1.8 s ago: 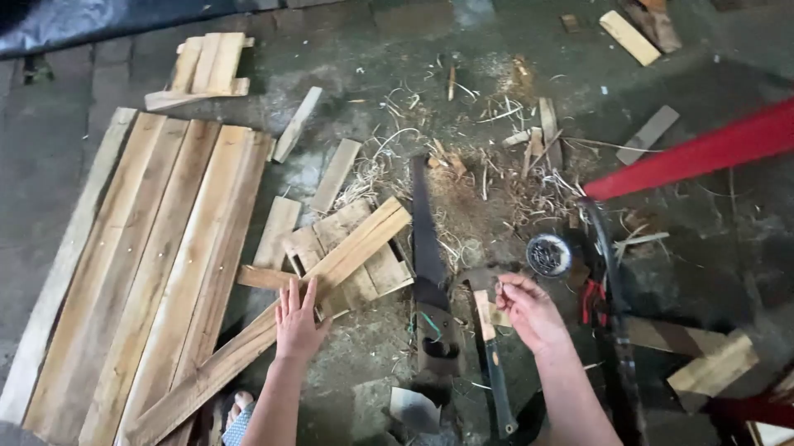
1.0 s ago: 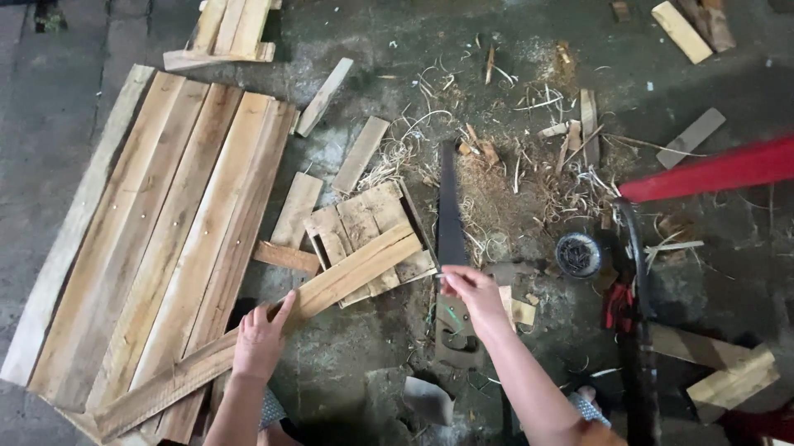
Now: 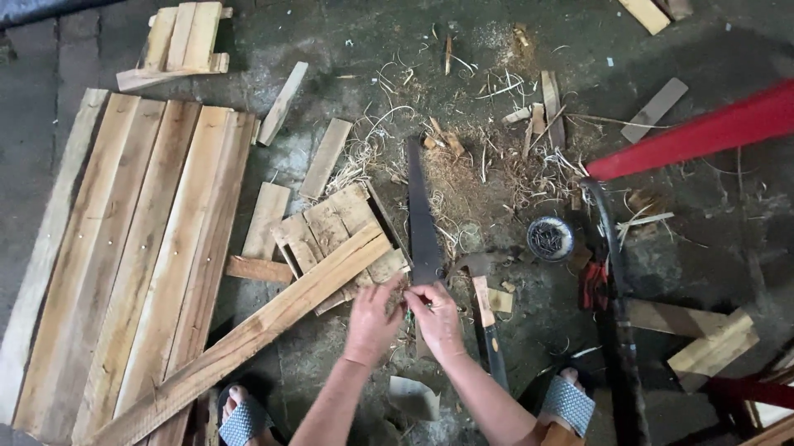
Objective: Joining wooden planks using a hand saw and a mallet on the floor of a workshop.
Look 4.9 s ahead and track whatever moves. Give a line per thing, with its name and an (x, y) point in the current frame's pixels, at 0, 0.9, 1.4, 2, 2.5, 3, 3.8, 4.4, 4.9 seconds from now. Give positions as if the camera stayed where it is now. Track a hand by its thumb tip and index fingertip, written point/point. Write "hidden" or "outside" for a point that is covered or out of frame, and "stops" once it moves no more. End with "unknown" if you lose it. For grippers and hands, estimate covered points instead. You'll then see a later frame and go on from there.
long wooden plank: (242, 339) (257, 318) (263, 326) (268, 330) (268, 330) (245, 329) (237, 352) (253, 346) (250, 352)
small metal nail: (403, 292) (444, 294) (431, 296) (430, 301) (444, 314) (458, 316) (428, 292) (395, 225) (389, 231)
left hand: (402, 307)/(402, 278) (286, 315)/(281, 275) (300, 328)/(287, 280) (330, 361)/(293, 326) (357, 385)/(331, 341) (295, 327)/(283, 288) (280, 346)/(266, 296) (297, 342)/(272, 290) (294, 348)/(284, 297)
right hand: (404, 298)/(403, 297) (442, 297)/(440, 297) (432, 298)/(431, 295) (430, 301)/(428, 299) (443, 314)/(442, 309) (460, 316)/(457, 315) (433, 293)/(427, 288) (397, 225)/(395, 220) (392, 235)/(389, 231)

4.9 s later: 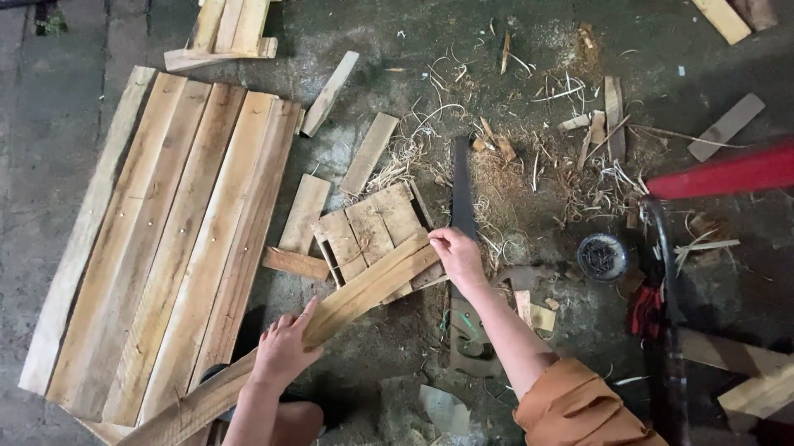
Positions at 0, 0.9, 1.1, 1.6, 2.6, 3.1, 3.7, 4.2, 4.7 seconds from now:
long wooden plank: (280, 351) (278, 354) (278, 353) (279, 352) (287, 344) (274, 349) (260, 354) (258, 358) (258, 362)
claw hammer: (524, 315) (524, 315) (524, 315) (524, 315) (527, 346) (523, 317) (472, 310) (474, 310) (467, 303)
left hand: (323, 349)/(316, 297) (316, 354)/(309, 302) (316, 353)/(309, 301) (382, 295)/(380, 269) (423, 254)/(420, 246) (424, 253)/(423, 249) (415, 251)/(422, 246) (417, 266)/(411, 245) (396, 293)/(376, 257)
right hand: (432, 243)/(428, 238) (427, 249)/(423, 242) (426, 248)/(422, 242) (422, 251)/(421, 246) (519, 332)/(530, 322) (508, 309)/(509, 308) (460, 301)/(464, 296) (452, 306)/(463, 292) (446, 302)/(454, 285)

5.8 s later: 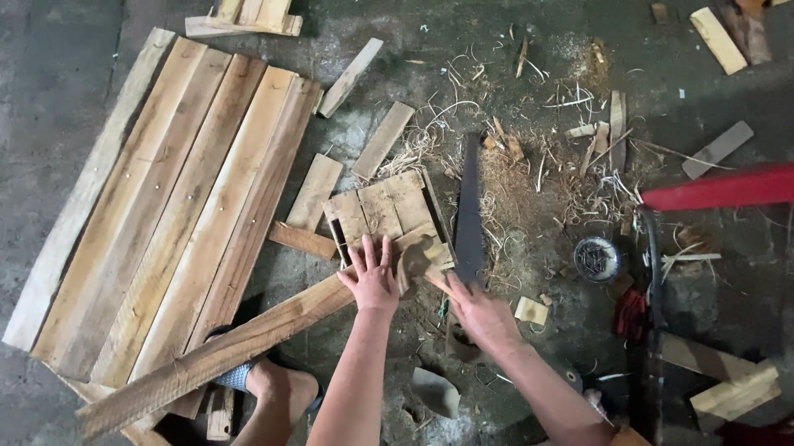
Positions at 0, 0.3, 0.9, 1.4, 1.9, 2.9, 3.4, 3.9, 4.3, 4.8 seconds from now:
claw hammer: (469, 307) (469, 305) (473, 296) (472, 296) (476, 294) (480, 298) (478, 292) (471, 297) (470, 296) (469, 307)
right hand: (453, 302)/(448, 277) (453, 301)/(447, 276) (457, 298)/(461, 281) (457, 295)/(461, 278) (462, 294)/(464, 275) (462, 297)/(464, 280) (464, 287)/(467, 278) (458, 295)/(461, 282) (460, 290)/(458, 297) (457, 299)/(459, 284)

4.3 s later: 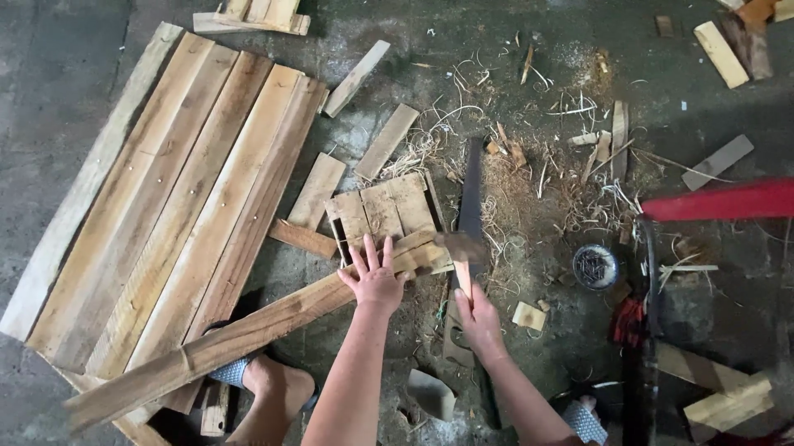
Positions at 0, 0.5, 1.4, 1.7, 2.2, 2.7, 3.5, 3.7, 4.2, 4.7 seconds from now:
claw hammer: (469, 300) (468, 311) (463, 301) (462, 308) (461, 306) (495, 313) (480, 310) (482, 304) (475, 302) (472, 304)
left hand: (405, 272)/(387, 236) (406, 271)/(389, 235) (405, 270)/(387, 237) (404, 271)/(389, 234) (402, 275)/(388, 237) (408, 275)/(393, 241) (411, 274)/(415, 242) (410, 271)/(409, 242) (409, 272)/(407, 242) (407, 268)/(414, 241)
right hand: (459, 293)/(457, 300) (456, 302)/(458, 287) (452, 296)/(456, 285) (451, 305)/(449, 300) (452, 305)/(447, 277) (477, 311)/(487, 290) (466, 307)/(453, 278) (469, 298)/(462, 270) (466, 298)/(461, 270) (464, 304)/(456, 274)

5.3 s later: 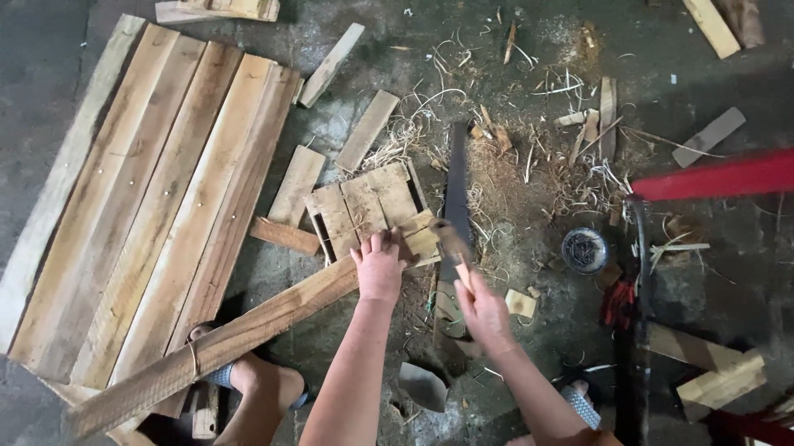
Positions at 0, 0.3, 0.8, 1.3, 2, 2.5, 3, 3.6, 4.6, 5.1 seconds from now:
claw hammer: (473, 291) (468, 284) (470, 288) (465, 296) (475, 300) (470, 296) (453, 301) (461, 297) (460, 300) (475, 291)
right hand: (452, 290)/(456, 273) (452, 283)/(454, 262) (451, 285)/(453, 268) (453, 293)/(454, 274) (456, 294)/(462, 292) (452, 291)/(457, 278) (444, 301)/(439, 272) (450, 291)/(441, 263) (441, 294)/(444, 266) (460, 281)/(463, 270)

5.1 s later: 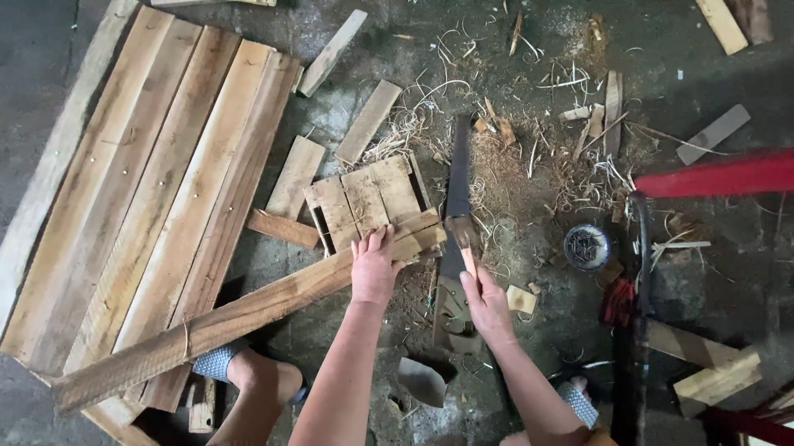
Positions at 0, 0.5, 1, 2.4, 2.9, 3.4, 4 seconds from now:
right hand: (463, 277)/(465, 266) (461, 277)/(463, 263) (460, 277)/(463, 264) (455, 281)/(458, 268) (453, 281)/(456, 282) (451, 276)/(455, 257) (453, 285)/(459, 270)

